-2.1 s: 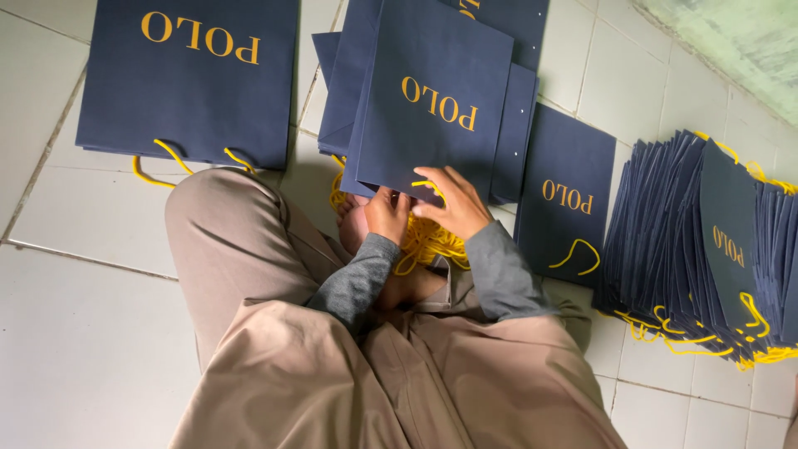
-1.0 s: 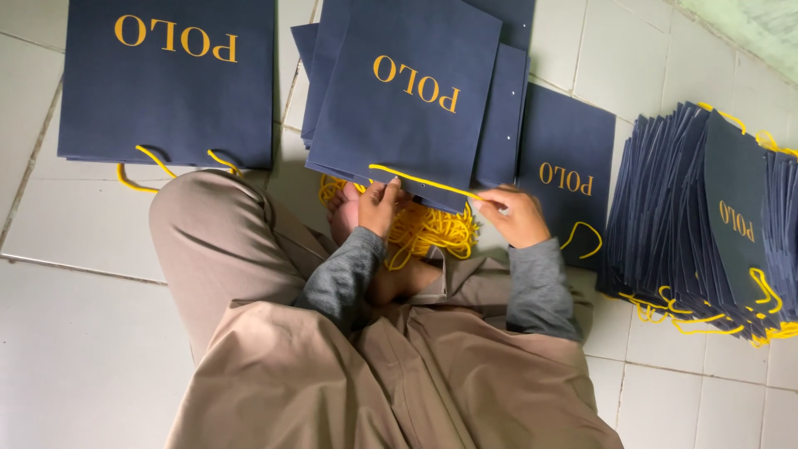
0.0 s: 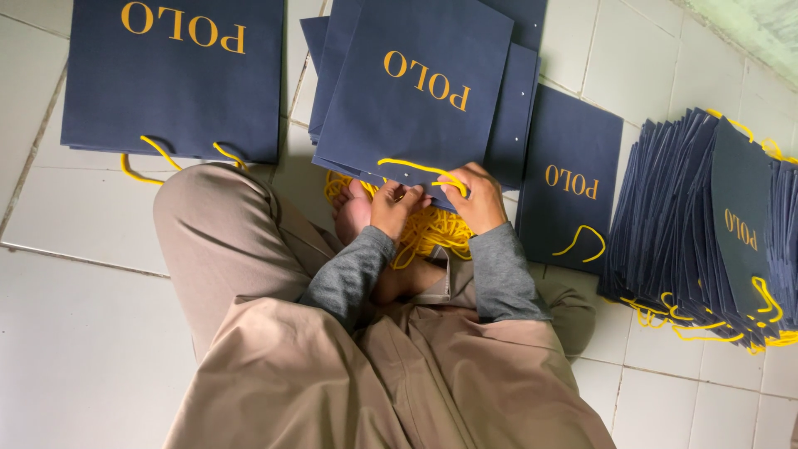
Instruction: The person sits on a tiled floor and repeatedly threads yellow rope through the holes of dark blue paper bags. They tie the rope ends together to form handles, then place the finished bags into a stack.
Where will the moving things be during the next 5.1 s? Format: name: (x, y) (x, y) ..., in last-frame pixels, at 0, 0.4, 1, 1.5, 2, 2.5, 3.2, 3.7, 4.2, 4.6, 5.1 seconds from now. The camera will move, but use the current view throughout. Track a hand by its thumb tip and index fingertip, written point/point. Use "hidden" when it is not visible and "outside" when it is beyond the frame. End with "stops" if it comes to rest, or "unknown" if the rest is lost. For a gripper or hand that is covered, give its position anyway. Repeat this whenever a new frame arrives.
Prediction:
navy POLO paper bag: (416, 87) (416, 85) (415, 87) (413, 87) (415, 89) (417, 86) (416, 88) (425, 74) (426, 84) stops
yellow rope handle: (430, 170) (420, 209) (420, 214) (418, 205) (420, 208) (419, 209) (419, 210) (443, 179) (428, 180) stops
left hand: (420, 188)/(418, 188) (426, 188)/(421, 189) (426, 188)/(420, 191) (427, 189)/(422, 191) (425, 192)/(422, 185) (427, 192)/(424, 192) (420, 194)/(416, 186) (445, 259)/(453, 256) (437, 211)/(444, 201) (432, 205)/(430, 193) (425, 196)/(425, 193)
right hand: (446, 187)/(442, 178) (441, 184)/(435, 178) (438, 184)/(434, 180) (430, 182)/(431, 177) (436, 183)/(432, 181) (432, 184)/(436, 183) (434, 207)/(439, 154) (452, 181)/(462, 147) (442, 215)/(437, 202) (441, 216)/(437, 212) (433, 190)/(436, 184)

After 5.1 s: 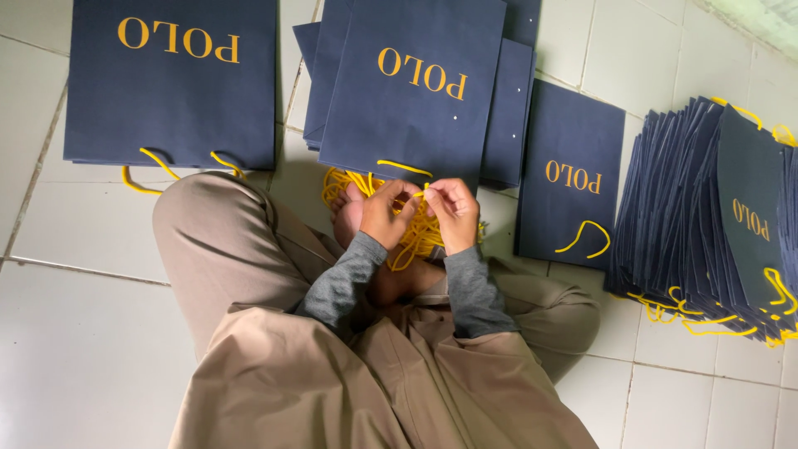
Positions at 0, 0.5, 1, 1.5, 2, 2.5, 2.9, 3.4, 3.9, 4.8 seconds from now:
yellow rope handle: (420, 181) (420, 181) (422, 181) (421, 182) (422, 181) (422, 180) (422, 178) (410, 170) (398, 171) (396, 165)
left hand: (420, 198)/(420, 194) (417, 197)/(414, 185) (428, 198)/(426, 191) (419, 192)/(420, 189) (423, 194)/(422, 194) (428, 203)/(426, 196) (423, 203)/(423, 194) (362, 192)/(347, 183) (394, 188)/(387, 183) (381, 189)/(376, 179)
right hand: (427, 191)/(430, 184) (428, 198)/(427, 190) (430, 196)/(430, 190) (430, 200)/(431, 191) (444, 198)/(430, 190) (437, 192)/(437, 191) (442, 187)/(442, 185) (438, 207)/(435, 200) (391, 226)/(397, 201) (397, 186)/(399, 177)

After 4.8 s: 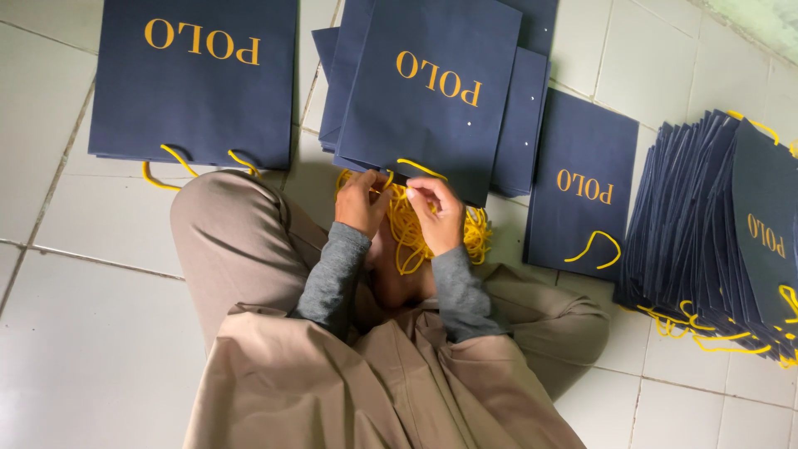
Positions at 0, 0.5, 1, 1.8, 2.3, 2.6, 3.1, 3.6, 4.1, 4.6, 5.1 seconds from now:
yellow rope handle: (407, 170) (385, 181) (402, 164) (392, 170) (384, 172) (388, 171) (390, 168) (388, 171) (398, 177) (387, 191) (403, 183)
left hand: (391, 193)/(387, 182) (388, 191)/(391, 181) (384, 174)/(392, 169) (383, 177)/(389, 170) (382, 174)/(385, 169) (380, 169)/(377, 167) (386, 170)/(384, 167) (378, 168)/(378, 169) (395, 178)/(391, 174) (398, 188)/(393, 180) (406, 202)/(392, 170)
right hand: (408, 190)/(410, 181) (389, 174)/(396, 170) (379, 216)/(386, 202) (406, 163)/(406, 157) (389, 174)/(393, 161) (395, 174)/(395, 166) (392, 177)/(398, 159) (404, 174)/(394, 168) (401, 183)/(400, 169) (406, 176)/(403, 170) (419, 176)/(413, 174)

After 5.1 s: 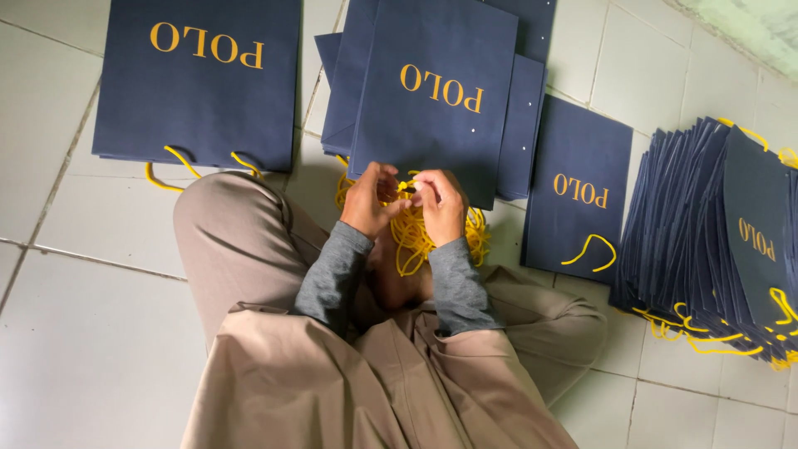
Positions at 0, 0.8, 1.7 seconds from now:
yellow rope handle: (405, 187) (421, 188) (465, 168)
left hand: (408, 205)/(394, 174) (407, 213)/(402, 210) (376, 187)/(376, 161)
right hand: (421, 180)/(415, 178) (423, 202)/(414, 202) (499, 169)/(495, 179)

